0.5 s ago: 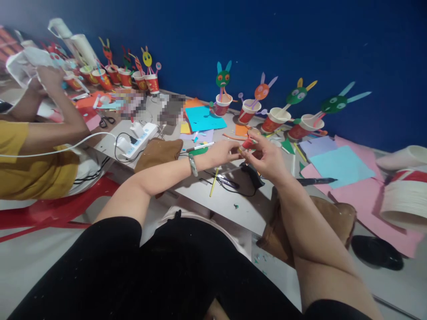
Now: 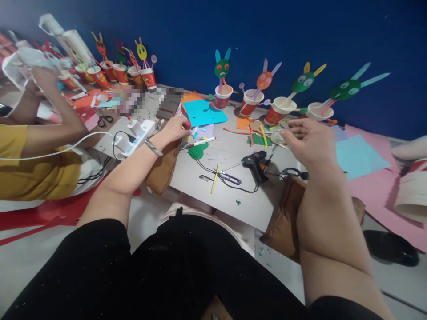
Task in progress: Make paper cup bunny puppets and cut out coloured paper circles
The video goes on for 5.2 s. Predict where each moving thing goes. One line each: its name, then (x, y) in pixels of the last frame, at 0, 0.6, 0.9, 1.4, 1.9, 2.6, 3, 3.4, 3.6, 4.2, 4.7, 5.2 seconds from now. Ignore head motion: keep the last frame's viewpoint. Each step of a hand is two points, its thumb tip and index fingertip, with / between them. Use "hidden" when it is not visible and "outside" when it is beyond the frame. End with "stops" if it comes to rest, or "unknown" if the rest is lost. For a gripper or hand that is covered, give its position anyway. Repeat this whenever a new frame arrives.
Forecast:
turquoise paper sheet: (205, 113) (205, 113) (205, 113) (205, 113) (207, 112) (228, 98) (245, 115) (266, 124) (276, 117) (266, 119) (262, 120) (257, 122)
left hand: (189, 132)/(187, 131) (187, 133)/(185, 127) (195, 129)/(199, 124) (199, 138)/(202, 139) (208, 129)/(208, 130) (215, 94)/(217, 98) (223, 97)/(234, 98) (239, 107)/(229, 110) (235, 112)/(227, 114) (226, 118)/(222, 119) (224, 118)/(222, 121) (224, 125)/(227, 122)
right hand: (279, 132)/(282, 123) (274, 139)/(274, 132) (265, 142)/(266, 137) (254, 148)/(251, 144) (251, 149)/(251, 146) (251, 143)/(252, 138) (252, 138)/(258, 122) (291, 132)/(289, 130) (301, 133)/(299, 129) (291, 134)/(290, 133) (282, 139)/(284, 133) (276, 125)/(294, 121)

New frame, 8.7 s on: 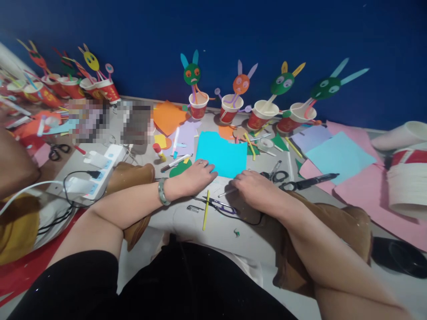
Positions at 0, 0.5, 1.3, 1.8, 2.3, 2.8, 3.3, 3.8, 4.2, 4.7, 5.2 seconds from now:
turquoise paper sheet: (222, 155) (221, 153) (219, 154) (218, 155) (215, 156) (215, 170) (214, 152) stops
yellow glue stick: (161, 156) (161, 156) (161, 156) (161, 156) (161, 156) (161, 156) (161, 156) (162, 151) (199, 135) (214, 167) (214, 168)
red glue stick cap: (157, 148) (157, 148) (157, 148) (157, 148) (157, 148) (157, 148) (157, 148) (160, 141) (202, 122) (213, 135) (227, 157)
left hand: (206, 176)/(211, 177) (205, 175)/(212, 175) (203, 176)/(204, 179) (202, 174)/(202, 178) (203, 170)/(207, 173) (205, 174)/(208, 177) (207, 174)/(211, 176) (209, 171)/(216, 171) (208, 140)/(205, 119) (205, 161)/(206, 142) (204, 162)/(210, 166)
right hand: (239, 186)/(236, 190) (231, 184)/(227, 183) (231, 180)/(229, 182) (240, 168)/(235, 162) (235, 171)/(230, 168) (185, 151)/(183, 143) (164, 147)/(163, 144) (163, 145)/(162, 145) (198, 124)/(206, 124) (208, 128)/(216, 133) (220, 159)/(222, 161)

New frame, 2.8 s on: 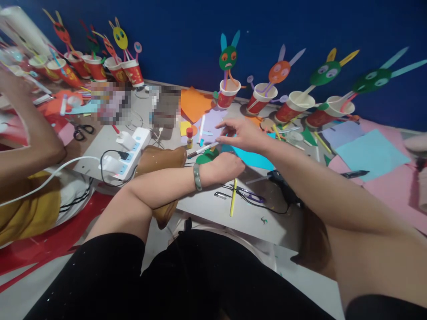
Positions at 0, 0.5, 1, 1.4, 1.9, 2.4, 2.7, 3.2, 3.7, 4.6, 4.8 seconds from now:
turquoise paper sheet: (252, 158) (254, 140) stops
yellow glue stick: (190, 141) (190, 141) (192, 138) (236, 122) (241, 157) (241, 158) (242, 154) (254, 111) (243, 106) stops
red glue stick cap: (189, 132) (189, 132) (194, 126) (246, 107) (252, 123) (260, 147) (254, 150) hidden hidden (275, 143) (263, 147)
left hand: (234, 163)/(233, 167) (233, 164)/(236, 167) (237, 161)/(242, 162) (243, 128)/(243, 105) (231, 151)/(233, 132) (230, 152)/(235, 156) (233, 147)/(239, 150) (246, 160)/(246, 155) (236, 169)/(229, 165) (228, 169)/(231, 162) (229, 172)/(232, 161)
right hand: (215, 139)/(211, 131) (193, 133)/(190, 131) (192, 131)/(192, 131) (235, 111)/(246, 110) (243, 116)/(252, 122) (248, 150)/(250, 151) (238, 156)/(242, 155) (248, 120)/(250, 119) (234, 114)/(235, 110) (254, 146)/(258, 147) (252, 151)/(250, 149)

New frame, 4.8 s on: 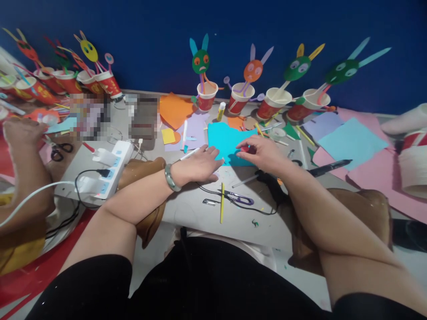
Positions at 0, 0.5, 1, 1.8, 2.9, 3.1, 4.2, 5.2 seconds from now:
red glue stick cap: (246, 148) (239, 156) (241, 156) (242, 168) (235, 176) stops
small clear tape roll: (277, 133) (277, 133) (277, 133) (277, 133) (278, 136) (279, 136) (231, 157) (240, 151)
left hand: (216, 176)/(218, 164) (222, 178)/(224, 164) (218, 169)/(215, 165) (213, 173)/(215, 167) (213, 170)/(203, 173) (213, 171)/(203, 173) (204, 158)/(205, 164) (195, 152)/(200, 160)
right hand: (236, 152)/(234, 150) (237, 158)/(230, 157) (238, 158)/(232, 158) (238, 171)/(236, 171) (274, 139)/(276, 135) (276, 138)/(277, 135) (231, 164)/(233, 163) (241, 157)/(244, 156)

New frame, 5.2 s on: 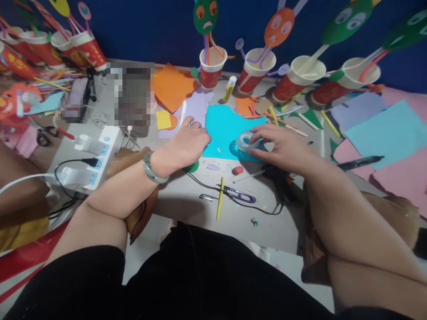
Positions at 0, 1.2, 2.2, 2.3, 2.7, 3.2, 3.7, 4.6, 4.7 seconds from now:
small clear tape roll: (247, 141) (234, 150) (234, 150) (234, 150) (247, 148) (256, 151) stops
left hand: (194, 141)/(199, 150) (205, 153)/(206, 162) (204, 153)/(206, 162) (205, 152)/(214, 159) (202, 154)/(211, 158) (200, 154)/(207, 158) (200, 154)/(206, 159) stops
right hand: (247, 148)/(251, 146) (236, 156)/(234, 156) (252, 150)/(246, 140) (240, 158)/(234, 143) (246, 155)/(236, 133) (257, 158)/(244, 138) (261, 153)/(249, 139) (255, 160)/(243, 140) (254, 160)/(243, 140)

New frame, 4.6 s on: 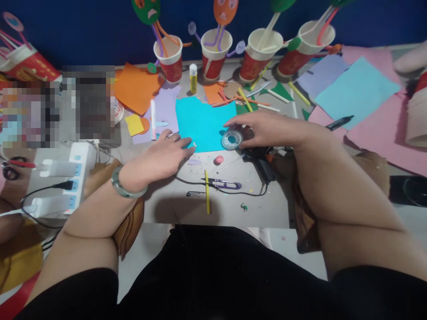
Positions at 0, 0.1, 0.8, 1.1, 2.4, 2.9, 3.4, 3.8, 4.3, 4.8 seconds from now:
slim grey pen: hidden hidden hidden hidden hidden hidden (280, 131) (280, 131) (286, 126) (295, 83)
left hand: (175, 151)/(187, 154) (175, 152)/(188, 154) (176, 151)/(189, 153) (179, 148)/(189, 151) (217, 152)/(220, 148) (219, 154)/(217, 151) (217, 153)/(221, 152) (219, 153)/(218, 154) stops
right hand: (234, 146)/(219, 129) (232, 146)/(219, 129) (257, 120)/(239, 104) (245, 124)/(234, 111) (236, 141)/(231, 136) (236, 143)/(227, 136) (303, 93)/(294, 76) (286, 118)/(297, 121) (286, 107)/(294, 110) (293, 71)/(308, 61)

